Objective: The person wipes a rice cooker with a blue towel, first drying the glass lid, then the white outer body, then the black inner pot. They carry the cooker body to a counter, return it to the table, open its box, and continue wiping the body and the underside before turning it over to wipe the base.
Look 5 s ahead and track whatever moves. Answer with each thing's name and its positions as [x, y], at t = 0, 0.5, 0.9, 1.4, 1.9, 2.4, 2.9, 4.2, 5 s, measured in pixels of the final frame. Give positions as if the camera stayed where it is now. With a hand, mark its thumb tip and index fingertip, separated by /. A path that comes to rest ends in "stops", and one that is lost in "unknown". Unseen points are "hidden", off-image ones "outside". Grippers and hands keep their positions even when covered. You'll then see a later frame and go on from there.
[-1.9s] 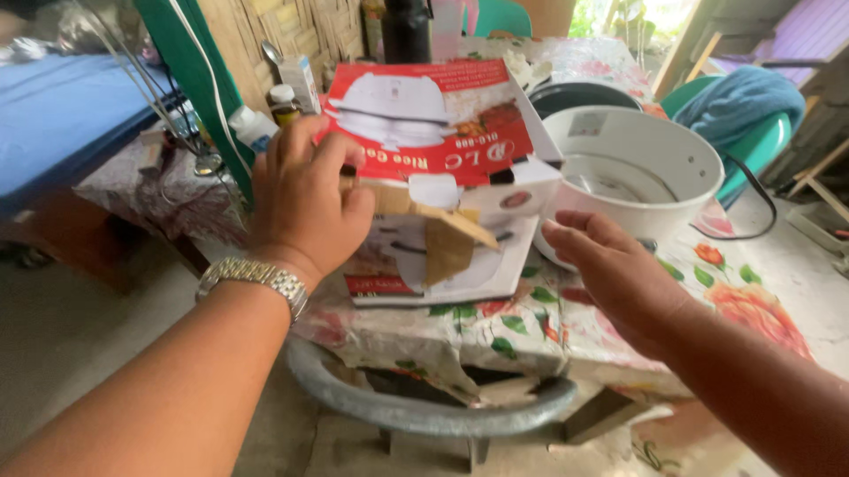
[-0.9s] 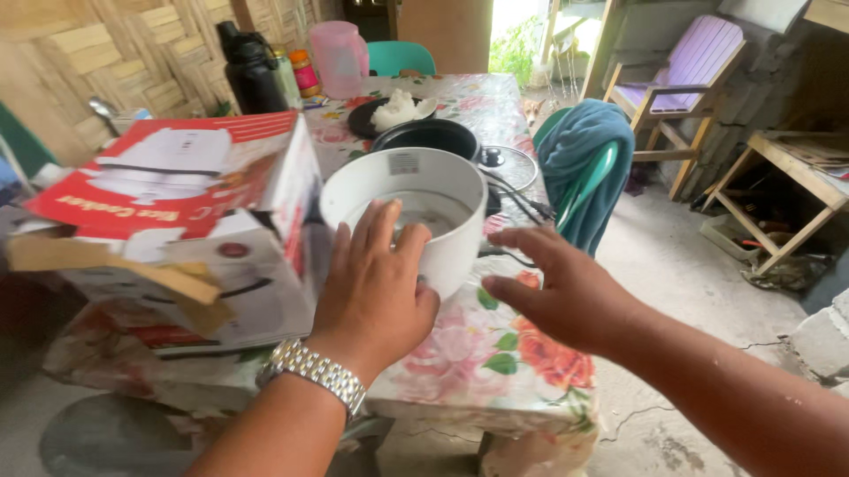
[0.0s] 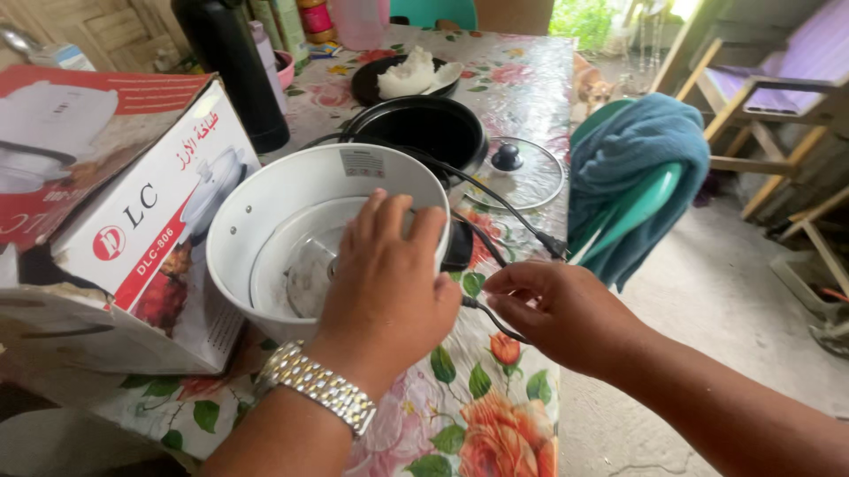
white rice cooker body: [325, 245] [323, 227] [336, 214] [338, 223] [339, 214] [328, 228] stops
black power cord: [497, 225] [497, 225] [502, 180] [504, 174] [561, 149] [520, 134] [495, 127] [498, 90] [498, 90]
blue towel: [637, 179] [637, 179] [637, 179] [637, 179] [637, 179] [637, 179] [637, 179] [637, 179] [596, 153]
left hand: [440, 272]/[431, 216] [433, 274]/[396, 235] [477, 227]/[423, 244] [481, 247]/[417, 254] [479, 206]/[420, 187] [478, 166]/[458, 148] [463, 172]/[446, 164] [476, 96]/[459, 94] [482, 136]/[462, 118]
right hand: [489, 298]/[487, 282] [482, 280]/[480, 271] [437, 271]/[447, 292] [439, 281]/[444, 304] [490, 262]/[497, 284] [503, 85]/[510, 96] [467, 169]/[455, 135] [489, 97]/[477, 58] [591, 184]/[585, 154]

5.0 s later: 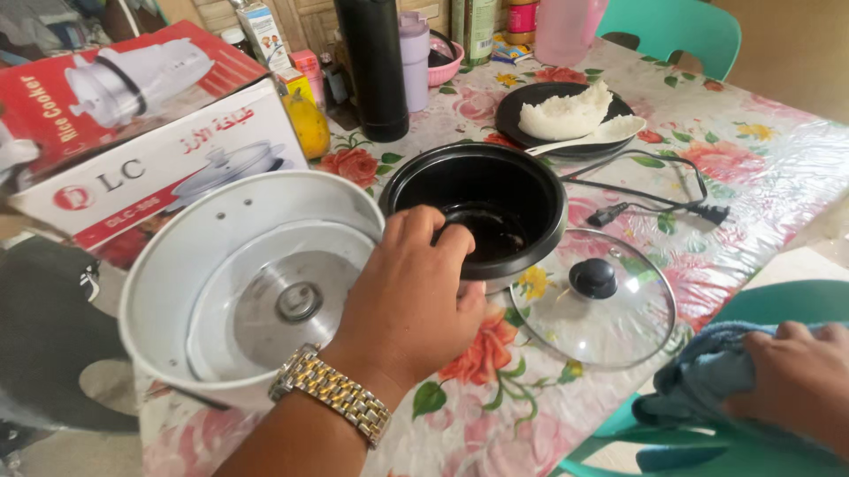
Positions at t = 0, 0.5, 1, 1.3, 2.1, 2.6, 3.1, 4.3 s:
white rice cooker body: [259, 291] [262, 287] [261, 360] outside [218, 436] [241, 459] [287, 436] [313, 410]
blue towel: [723, 391] [764, 418] [729, 462] [690, 411] [506, 399] [482, 342] [534, 382] [507, 301]
left hand: [476, 286]/[463, 250] [366, 406]/[306, 363] [283, 454]/[257, 402] outside/[183, 422] [209, 449]/[169, 403] [106, 379]/[132, 390] [187, 391]/[148, 394] [248, 327]/[219, 349]
right hand: [729, 409]/[757, 361] [762, 406]/[799, 370] outside/[807, 460] [635, 449]/[648, 376] [401, 346]/[431, 294] [261, 405]/[284, 295] [341, 331]/[368, 279] outside/[268, 393]

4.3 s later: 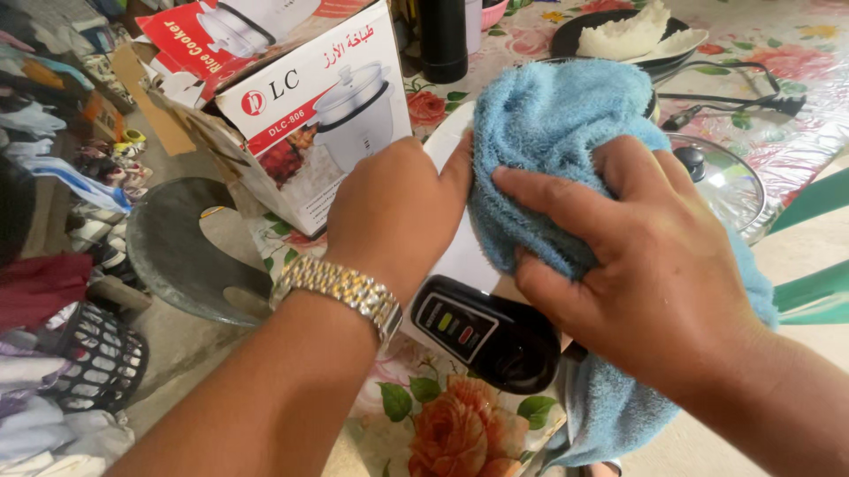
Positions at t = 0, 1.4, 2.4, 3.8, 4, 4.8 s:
white rice cooker body: [471, 258] [465, 252] [465, 271] [467, 214] [450, 246] [459, 243]
blue towel: [584, 199] [604, 230] [575, 212] [575, 339] [584, 258] [574, 283]
left hand: [475, 138]/[423, 187] [430, 122]/[409, 183] [440, 167]/[429, 228] [359, 101]/[406, 135] [364, 115]/[405, 156] [334, 128]/[397, 144]
right hand: [539, 253]/[521, 163] [532, 126]/[548, 106] [550, 257]/[559, 160] [605, 329]/[580, 250] [532, 99]/[545, 31] [565, 225]/[491, 187]

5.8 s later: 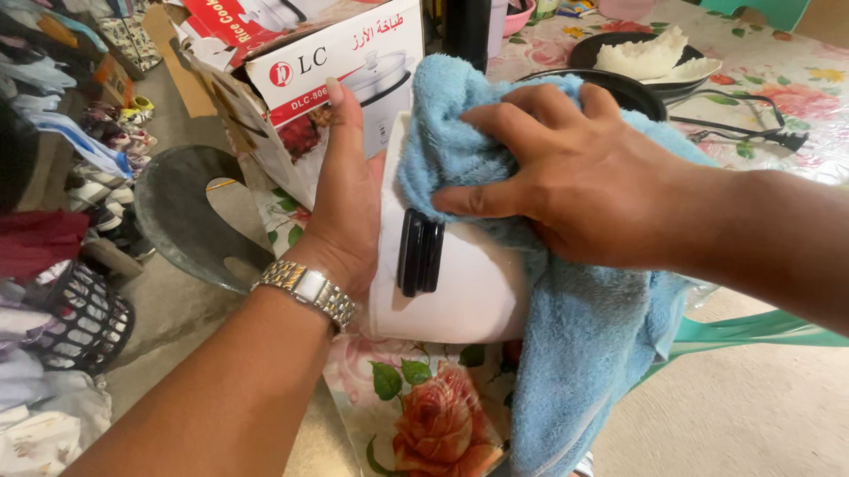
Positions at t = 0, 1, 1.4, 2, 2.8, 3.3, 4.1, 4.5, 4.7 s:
white rice cooker body: [458, 245] [479, 218] [488, 201] [443, 151] [466, 203] [472, 247] [455, 208] [460, 247] [457, 239]
blue towel: [584, 278] [600, 284] [562, 302] [537, 302] [601, 348] [603, 315] [523, 294] [595, 313] [572, 311]
left hand: [329, 79]/[426, 81] [405, 207]/[440, 244] [406, 149]/[444, 193] [360, 93]/[504, 122] [392, 60]/[444, 101] [449, 130]/[481, 204] [433, 180]/[461, 207] [455, 156]/[468, 234] [435, 143]/[452, 229]
right hand: [540, 204]/[445, 204] [582, 174]/[518, 120] [549, 333]/[487, 247] [484, 204]/[449, 117] [601, 317]/[578, 237] [571, 192]/[549, 147] [500, 296]/[479, 202] [565, 181]/[546, 149] [537, 190]/[518, 141]

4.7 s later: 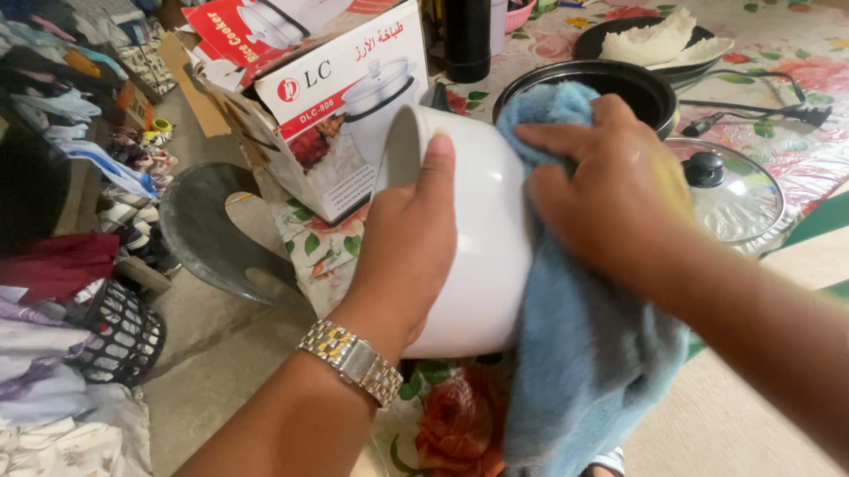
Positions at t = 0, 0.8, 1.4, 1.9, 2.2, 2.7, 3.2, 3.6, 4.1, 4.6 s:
white rice cooker body: [471, 232] [444, 237] [445, 248] [424, 225] [440, 224] [444, 241] [442, 229] [444, 179] [456, 178] [452, 169]
blue towel: [590, 298] [564, 298] [576, 292] [543, 306] [554, 331] [630, 268] [661, 302] [824, 258] outside outside
left hand: [444, 139]/[465, 223] [357, 124]/[401, 171] [330, 141]/[375, 137] [362, 177]/[418, 204] [357, 154]/[406, 190] [371, 151]/[395, 202] [462, 177]/[441, 202] [544, 233]/[516, 233] [565, 208]/[523, 211] [547, 189]/[505, 189]
right hand: [549, 179]/[527, 131] [553, 203]/[534, 145] [549, 242]/[516, 174] [514, 237]/[483, 170] [543, 283]/[539, 205] [614, 169]/[568, 124] [658, 236]/[620, 215] outside/[812, 128] outside/[828, 229] [834, 253]/[797, 213]

